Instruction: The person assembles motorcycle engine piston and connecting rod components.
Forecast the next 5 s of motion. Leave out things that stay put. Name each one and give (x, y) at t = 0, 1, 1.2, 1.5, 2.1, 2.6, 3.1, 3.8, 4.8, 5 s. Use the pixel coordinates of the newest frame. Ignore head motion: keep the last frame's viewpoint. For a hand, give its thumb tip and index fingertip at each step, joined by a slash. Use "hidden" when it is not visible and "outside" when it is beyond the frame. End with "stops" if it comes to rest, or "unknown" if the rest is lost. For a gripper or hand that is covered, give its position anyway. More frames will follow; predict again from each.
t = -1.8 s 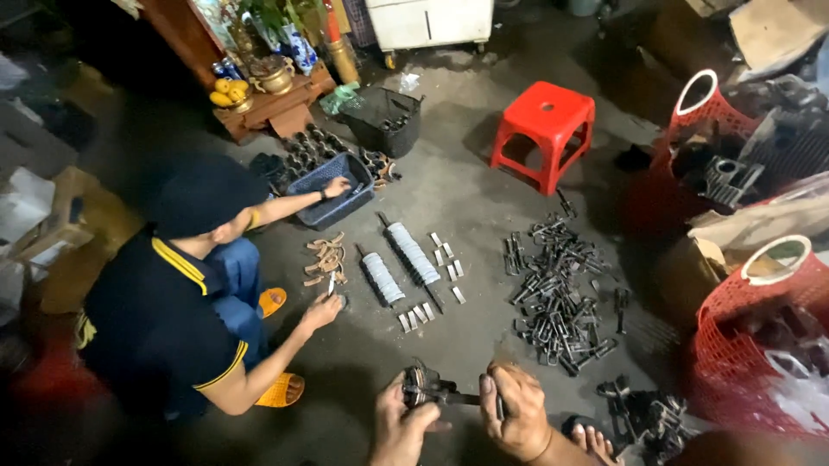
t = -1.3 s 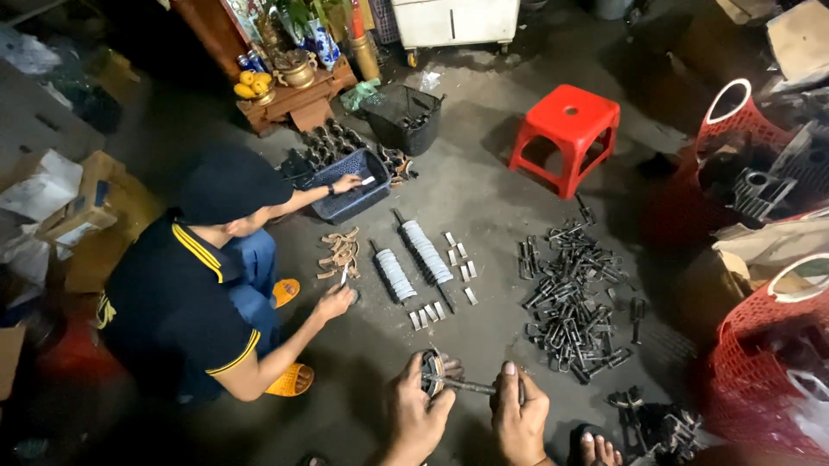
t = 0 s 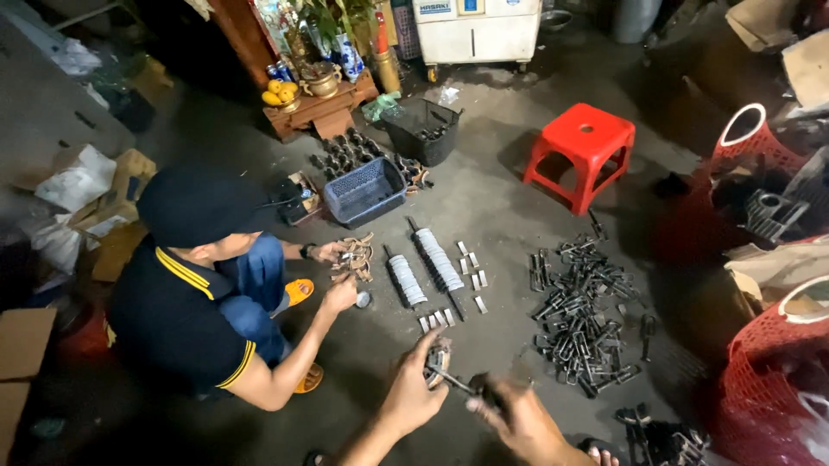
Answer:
metal screw clamp with clamped shoe: (442, 368) (443, 376) (449, 382) (483, 371) (627, 336) outside hidden hidden hidden hidden
dark slotted metal clamp tool: (490, 395) (486, 418) (485, 414) (510, 390) hidden hidden hidden hidden (504, 423) (504, 423)
metal screw clamp: hidden hidden hidden hidden hidden hidden (576, 443) (514, 426) (484, 382) (456, 407)
left hand: (443, 381)/(440, 328) (443, 394)/(440, 317) (449, 408)/(450, 323) (425, 379)/(403, 352) (453, 372)/(447, 351) (357, 360)/(356, 352) (347, 328)/(346, 323) (439, 441)/(429, 422) (473, 373)/(484, 375) (417, 358)/(423, 362)
right hand: (479, 397)/(488, 392) (483, 430)/(475, 400) (483, 424)/(484, 409) (499, 392)/(514, 396) (628, 356)/(646, 351) outside (566, 444)/(572, 442) (539, 418)/(541, 411) (523, 397)/(528, 391) (504, 367)/(505, 360)

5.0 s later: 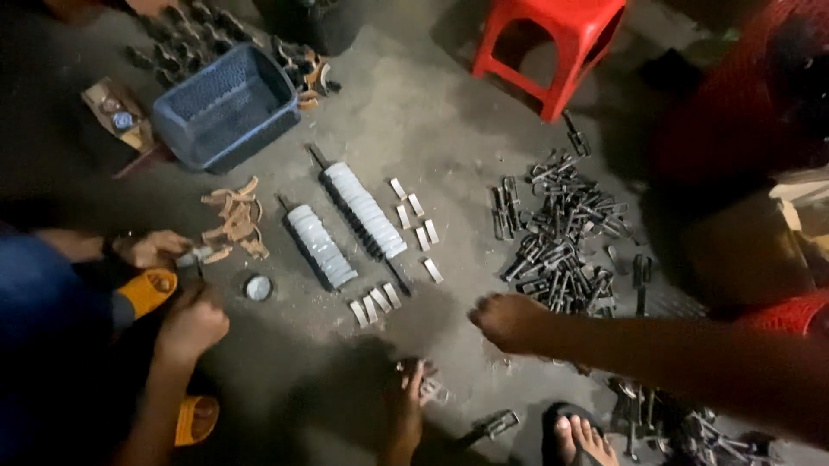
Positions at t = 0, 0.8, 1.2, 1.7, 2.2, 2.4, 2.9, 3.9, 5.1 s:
metal screw clamp: (425, 383) (428, 398) (418, 368) (426, 362) stops
curved gray shoe segment: (394, 249) (381, 240) (452, 310) (457, 366) (447, 365) (446, 363) (445, 359) (451, 360) (453, 359)
small curved friction lining: (433, 269) (433, 269) (433, 269) (433, 269) (433, 269) (433, 269) (429, 266) (451, 365) (453, 356)
left hand: (365, 333)/(375, 332) (210, 298)/(208, 295) (395, 378)/(395, 370) (413, 363)/(415, 356) (426, 371)/(425, 366) (429, 371)/(428, 364) (430, 365)/(431, 359) stops
right hand: (480, 330)/(480, 318) (391, 269)/(382, 253) (461, 297)/(471, 292) (480, 357)/(478, 366) (469, 358)/(467, 366) (473, 348)/(478, 352) (444, 287)/(449, 275) (466, 364)/(467, 377) (597, 263)/(598, 250)

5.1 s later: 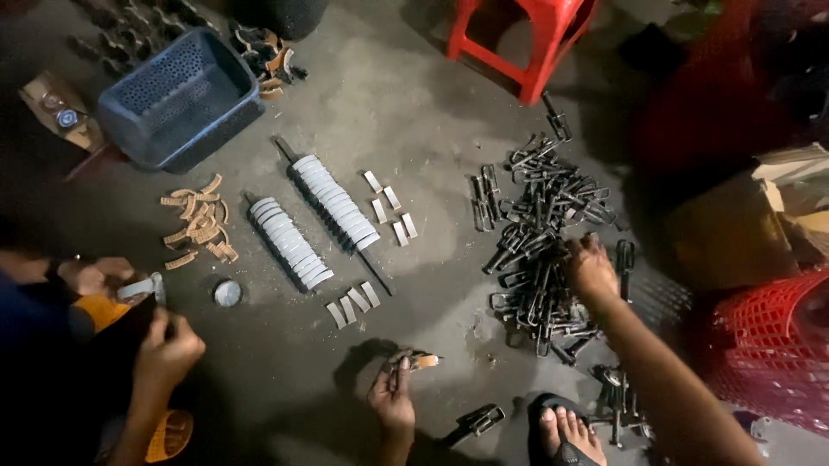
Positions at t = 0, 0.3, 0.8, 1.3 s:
dark curved metal plate: (571, 249) (584, 239) (459, 344) (437, 355)
right hand: (575, 255)/(575, 241) (586, 252)/(588, 249) (473, 355)/(476, 357) (466, 361)/(455, 339)

